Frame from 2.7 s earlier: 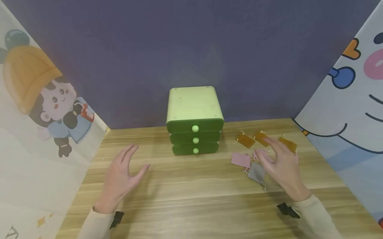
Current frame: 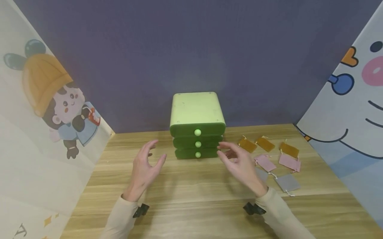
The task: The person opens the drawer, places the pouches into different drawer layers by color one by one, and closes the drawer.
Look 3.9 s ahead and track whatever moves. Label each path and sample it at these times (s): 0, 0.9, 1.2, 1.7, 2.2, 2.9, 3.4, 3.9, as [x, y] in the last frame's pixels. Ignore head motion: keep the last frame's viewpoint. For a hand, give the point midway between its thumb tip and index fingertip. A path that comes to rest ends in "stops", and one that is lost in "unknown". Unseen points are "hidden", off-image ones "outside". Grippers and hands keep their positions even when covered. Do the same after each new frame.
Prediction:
left hand: [163, 149] [166, 147] [167, 146] [168, 144] [170, 143] [173, 138] [174, 134] [174, 132]
right hand: [220, 150] [215, 147] [211, 146] [209, 145] [206, 143] [203, 139] [201, 137] [199, 134]

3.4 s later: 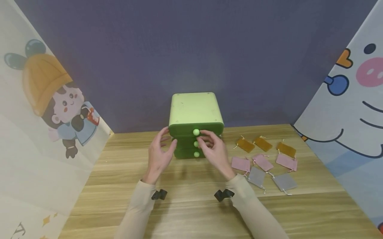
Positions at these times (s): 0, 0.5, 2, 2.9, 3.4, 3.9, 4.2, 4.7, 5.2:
left hand: [173, 134] [173, 132] [174, 132] [171, 129] [172, 130] [171, 129] stops

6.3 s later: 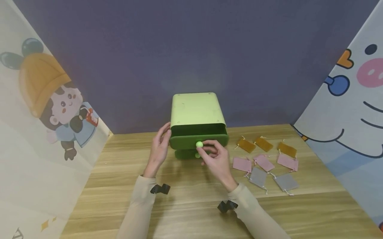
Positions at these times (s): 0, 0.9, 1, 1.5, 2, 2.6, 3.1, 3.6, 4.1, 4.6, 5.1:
right hand: [200, 148] [201, 152] [201, 152] [201, 155] [201, 158] [201, 161] [202, 162] [202, 164] [203, 165] [212, 165] [223, 166]

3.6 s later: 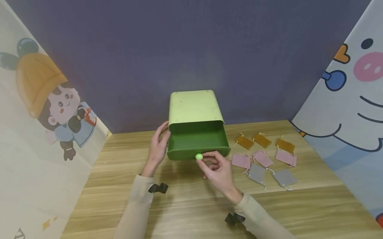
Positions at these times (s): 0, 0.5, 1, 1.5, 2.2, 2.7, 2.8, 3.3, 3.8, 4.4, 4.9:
right hand: [201, 161] [202, 162] [211, 162] [222, 163] [231, 161] [236, 161] [238, 161] [241, 159] [243, 158] [244, 161] [242, 162]

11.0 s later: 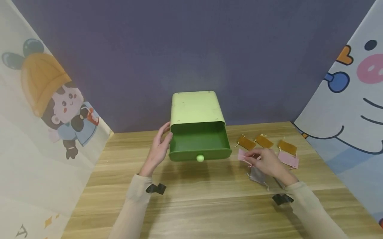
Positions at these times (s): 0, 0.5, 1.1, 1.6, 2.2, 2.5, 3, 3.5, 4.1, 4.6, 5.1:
pink drawstring pouch: [244, 155] [244, 154] [244, 148] [250, 143] [251, 140] [251, 139] [249, 137] [243, 134] [235, 133] [232, 132] [225, 132]
right hand: [247, 159] [247, 158] [249, 152] [256, 147] [256, 144] [256, 143] [255, 141] [249, 136] [241, 136] [237, 135] [230, 135]

